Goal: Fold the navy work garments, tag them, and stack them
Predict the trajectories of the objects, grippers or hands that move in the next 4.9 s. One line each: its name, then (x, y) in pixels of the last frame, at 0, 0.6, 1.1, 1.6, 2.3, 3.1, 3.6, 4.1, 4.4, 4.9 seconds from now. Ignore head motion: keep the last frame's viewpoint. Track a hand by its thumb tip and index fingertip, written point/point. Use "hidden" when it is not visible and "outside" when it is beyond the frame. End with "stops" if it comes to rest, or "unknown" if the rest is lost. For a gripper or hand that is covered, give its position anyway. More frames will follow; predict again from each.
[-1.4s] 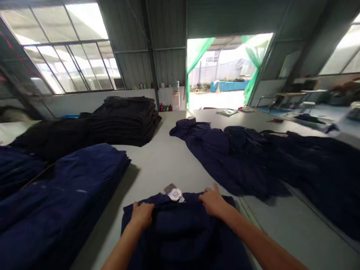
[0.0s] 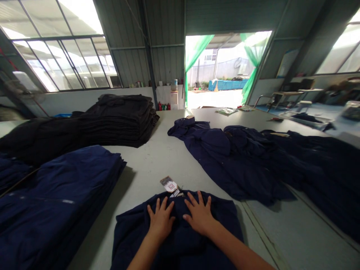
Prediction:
navy work jacket: (178, 232) (178, 246) (179, 247) (179, 250) (182, 259) (182, 256) (180, 252) (200, 266) (191, 243) (184, 234)
left hand: (173, 218)/(174, 202) (174, 253)/(173, 226) (172, 248)/(169, 225) (169, 225)/(173, 209) (172, 235)/(169, 212) outside outside outside/(175, 257) (160, 218)/(163, 203) (136, 230)/(138, 218)
right hand: (184, 215)/(184, 201) (195, 259)/(191, 227) (198, 249)/(195, 224) (198, 235)/(194, 215) (206, 228)/(200, 209) unknown

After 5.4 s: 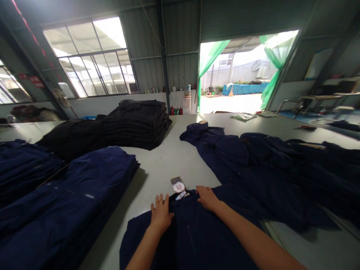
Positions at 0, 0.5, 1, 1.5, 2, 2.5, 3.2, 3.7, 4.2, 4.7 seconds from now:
navy work jacket: (188, 234) (195, 231) outside outside outside hidden outside stops
white and brown hang tag: (178, 184) (184, 186) (186, 208) (181, 250) (186, 228) (192, 261) (201, 269) outside (197, 269) (191, 268)
left hand: (168, 216)/(166, 196) (169, 199)/(170, 200) (164, 222)/(169, 216) (164, 248)/(163, 245) (175, 231)/(168, 211) (173, 263)/(171, 251) outside/(181, 268) (183, 268)/(181, 261) (181, 249)/(176, 240) (176, 239)/(173, 235)
right hand: (200, 200)/(195, 192) (208, 196)/(204, 190) (220, 262)/(203, 228) (203, 256)/(195, 230) outside/(213, 259) (190, 259)/(177, 229) outside/(185, 242) (194, 267)/(186, 246) (188, 237)/(186, 238) (187, 244)/(182, 237)

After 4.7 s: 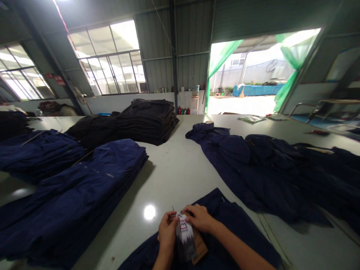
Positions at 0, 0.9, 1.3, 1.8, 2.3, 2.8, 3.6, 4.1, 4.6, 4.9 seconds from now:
white and brown hang tag: (189, 238) (191, 239) (191, 238) (192, 237) (192, 238) (185, 226) (193, 237) (195, 229) (194, 232) (194, 232)
left hand: (178, 215)/(176, 213) (175, 211)/(179, 207) (175, 212)/(175, 205) (177, 211)/(176, 210) (173, 221)/(173, 216) (175, 231)/(174, 219) (176, 241)/(176, 226) (180, 232)/(180, 229) (179, 222)/(180, 220) (181, 229)/(182, 222)
right hand: (186, 219)/(182, 215) (185, 223)/(183, 215) (186, 224)/(184, 215) (186, 222)/(183, 213) (182, 221)/(180, 218) (185, 229)/(181, 219) (193, 229)/(194, 224) (193, 223)/(193, 219) stops

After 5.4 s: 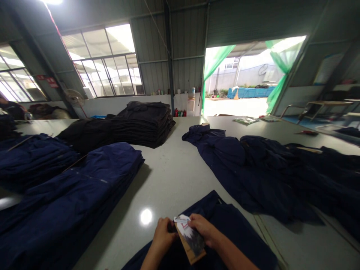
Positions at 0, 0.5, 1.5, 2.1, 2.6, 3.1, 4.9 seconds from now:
navy work jacket: (206, 238) (206, 238) (206, 238) (206, 238) (206, 238) (206, 238) (164, 251)
white and brown hang tag: (189, 237) (199, 246) (197, 246) (193, 240) (188, 242) (184, 237) (173, 207)
left hand: (174, 235)/(175, 228) (182, 234)/(175, 241) (180, 237)/(180, 239) (166, 232)/(171, 224) (169, 235)/(174, 217) (182, 250)/(180, 226) (134, 220)/(134, 214)
right hand: (189, 227)/(189, 224) (196, 236)/(196, 231) (195, 234)/(196, 230) (190, 226)/(192, 226) (187, 231)/(183, 224) (190, 236)/(187, 218) (206, 202)/(206, 196)

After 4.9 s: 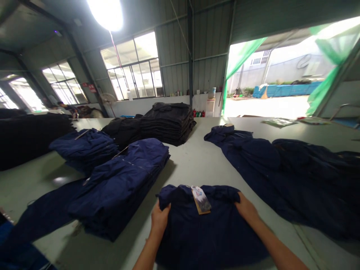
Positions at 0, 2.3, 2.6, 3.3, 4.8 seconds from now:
navy work jacket: (202, 229) (136, 175) (135, 155) stops
right hand: (233, 200)/(232, 195) (135, 159)/(137, 157) (147, 179)/(148, 171) (287, 217)/(277, 201) (311, 228)/(288, 206)

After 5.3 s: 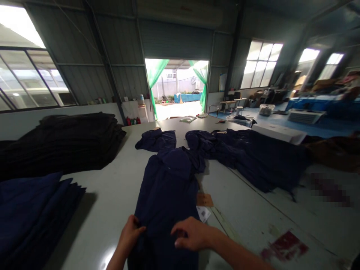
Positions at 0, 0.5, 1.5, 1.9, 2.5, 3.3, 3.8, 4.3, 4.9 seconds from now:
navy hooded work jacket: (163, 206) (155, 221) (148, 224) (146, 222) (197, 175) (167, 198) (161, 205) (162, 209) (151, 231)
bunch of navy work jackets: (174, 187) (180, 203) (169, 192) (174, 190) (209, 165) (210, 174) (214, 168) (235, 181) (235, 181)
left hand: (143, 226)/(141, 220) (156, 236)/(158, 231) (124, 238)/(110, 227) (138, 238)/(126, 226) unknown

